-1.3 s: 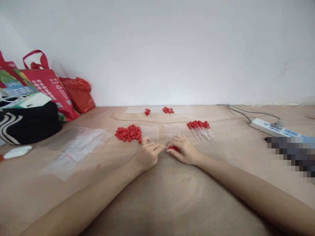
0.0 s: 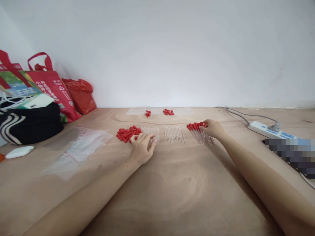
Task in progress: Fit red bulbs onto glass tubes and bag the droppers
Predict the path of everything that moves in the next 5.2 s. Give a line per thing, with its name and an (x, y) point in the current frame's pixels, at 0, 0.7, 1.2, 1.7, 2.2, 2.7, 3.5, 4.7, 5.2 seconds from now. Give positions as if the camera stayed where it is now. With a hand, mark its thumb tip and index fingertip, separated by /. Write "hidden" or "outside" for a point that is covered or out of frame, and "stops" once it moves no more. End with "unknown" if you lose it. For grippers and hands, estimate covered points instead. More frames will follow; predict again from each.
red rubber bulb: hidden hidden (140, 131) (160, 145) (161, 148) (161, 150) (161, 153) (186, 126) (184, 126)
clear glass tube: hidden (183, 134) (184, 128) (170, 145) (170, 148) (170, 150) (169, 153) (190, 135) hidden
left hand: (155, 141)/(155, 138) (141, 134)/(138, 134) (141, 133)/(140, 133) (160, 146)/(162, 145) (162, 148)/(164, 150) (163, 151)/(164, 153) (165, 154)/(164, 155) (147, 143)/(143, 142) (143, 141)/(141, 139)
right hand: (202, 127)/(202, 125) (184, 135)/(186, 138) (186, 131)/(188, 132) (182, 148)/(172, 143) (177, 149)/(169, 147) (179, 150)/(170, 149) (171, 152)/(168, 155) (190, 134)/(188, 131) (178, 134)/(178, 130)

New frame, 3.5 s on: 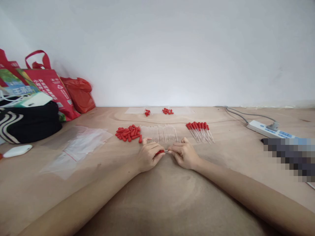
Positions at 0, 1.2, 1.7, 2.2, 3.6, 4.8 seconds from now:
red rubber bulb: (160, 152) (185, 125) stops
clear glass tube: (168, 151) (189, 134) hidden hidden (188, 133) (188, 133)
red rubber bulb: hidden hidden (140, 137) (145, 136) (157, 146) (159, 146)
clear glass tube: hidden hidden (175, 132) (174, 131) (166, 145) (167, 146)
left hand: (164, 153)/(163, 154) (147, 142)/(142, 141) (142, 140)/(141, 138) (144, 139)/(147, 134) (159, 149)/(161, 146) (162, 147)/(163, 145)
right hand: (170, 151)/(167, 154) (190, 133)/(187, 130) (177, 133)/(177, 129) (177, 135)/(176, 130) (172, 147)/(167, 146) (173, 147)/(170, 148)

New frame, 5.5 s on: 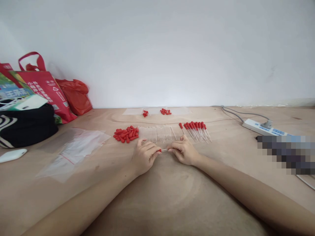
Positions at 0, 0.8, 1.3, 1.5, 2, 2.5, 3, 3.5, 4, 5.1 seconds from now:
red rubber bulb: (158, 151) (160, 154) (166, 130) (185, 122) (183, 125) hidden hidden hidden hidden hidden
clear glass tube: (166, 150) (166, 153) (175, 135) (190, 129) (187, 133) hidden hidden hidden hidden hidden
red rubber bulb: hidden hidden hidden hidden hidden (132, 137) (151, 143) (159, 147) (160, 149) (161, 155)
clear glass tube: (174, 133) (174, 133) (174, 133) (174, 133) (174, 133) (172, 131) (175, 134) (169, 146) (168, 149) (168, 155)
left hand: (160, 151)/(161, 153) (162, 154)/(161, 156) (154, 144)/(154, 137) (148, 140)/(148, 134) (141, 137)/(138, 134) (135, 137)/(134, 138) (150, 143)/(152, 142) (159, 147)/(161, 148) (161, 150)/(162, 152) (163, 154)/(163, 157)
right hand: (171, 150)/(168, 152) (166, 153)/(165, 156) (178, 135)/(179, 138) (187, 126)/(189, 128) (184, 129)/(184, 131) (174, 131)/(175, 129) (179, 138)/(175, 136) (177, 148)/(172, 148) (174, 149)/(171, 150) (169, 154)/(168, 158)

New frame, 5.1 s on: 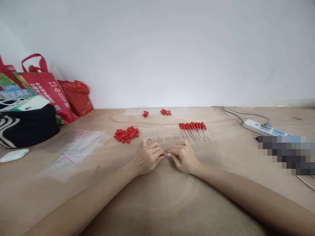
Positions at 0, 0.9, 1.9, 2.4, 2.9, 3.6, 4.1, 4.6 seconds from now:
red rubber bulb: (161, 155) (187, 122) hidden hidden hidden hidden hidden hidden
clear glass tube: (168, 155) (191, 130) hidden hidden hidden hidden hidden hidden
red rubber bulb: hidden hidden hidden (134, 132) (158, 147) (161, 151) (161, 153) (161, 154)
clear glass tube: hidden hidden (170, 133) (170, 130) (175, 145) (170, 150) (168, 151) (168, 153)
left hand: (163, 154)/(163, 157) (141, 139)/(139, 130) (134, 134)/(129, 134) (136, 134)/(134, 134) (157, 148)/(161, 148) (162, 151)/(164, 153) (162, 153)/(163, 154) (163, 154)/(163, 156)
right hand: (169, 154)/(168, 158) (189, 127)/(190, 126) (170, 131)/(172, 132) (171, 129)/(172, 132) (182, 148)/(175, 145) (174, 150)/(169, 149) (173, 152)/(168, 152) (171, 153)/(167, 154)

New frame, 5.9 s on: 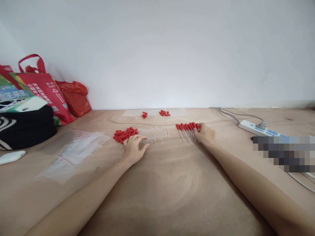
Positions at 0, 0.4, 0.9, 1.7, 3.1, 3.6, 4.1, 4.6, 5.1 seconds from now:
red rubber bulb: hidden hidden (129, 136) (156, 147) (162, 155) (162, 156) (159, 156) (200, 125) (206, 127)
clear glass tube: hidden hidden (167, 134) (176, 141) (170, 154) (169, 156) (167, 155) (205, 133) (207, 134)
left hand: (147, 144)/(147, 139) (137, 137)/(134, 136) (134, 134)/(131, 135) (156, 148)/(159, 145) (163, 156)/(163, 158) (163, 157)/(163, 159) (161, 155)/(162, 154) (135, 136)/(133, 132) (135, 137)/(133, 134)
right hand: (196, 129)/(198, 127) (178, 133)/(178, 134) (170, 132)/(171, 130) (181, 144)/(177, 143) (175, 153)/(171, 156) (170, 156)/(169, 158) (169, 156)/(168, 155) (200, 128)/(198, 129) (199, 131)/(198, 130)

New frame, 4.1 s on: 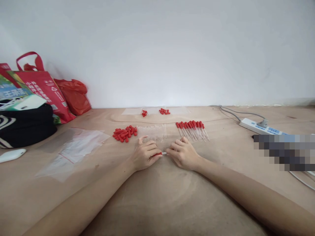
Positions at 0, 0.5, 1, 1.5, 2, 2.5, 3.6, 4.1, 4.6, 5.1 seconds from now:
red rubber bulb: (158, 155) (200, 123) (206, 125) stops
clear glass tube: (166, 153) (205, 131) (207, 133) (209, 134) stops
red rubber bulb: hidden hidden hidden hidden (122, 131) (123, 133) (158, 152) (158, 150) (160, 154) (158, 155)
clear glass tube: hidden hidden hidden hidden (166, 133) (165, 133) (171, 148) (169, 149) (168, 152) (167, 154)
left hand: (161, 154)/(161, 153) (134, 135)/(133, 131) (134, 136)/(132, 132) (133, 133)/(130, 131) (127, 132)/(129, 131) (124, 131)/(128, 126) (158, 154)/(161, 153) (157, 151)/(158, 151) (161, 154)/(162, 157) (162, 156)/(162, 157)
right hand: (169, 154)/(167, 153) (200, 127)/(198, 127) (199, 129)/(198, 128) (172, 130)/(173, 129) (167, 132)/(168, 129) (167, 132)/(167, 129) (177, 150)/(173, 149) (175, 150)/(171, 150) (173, 152)/(168, 153) (173, 154)/(169, 155)

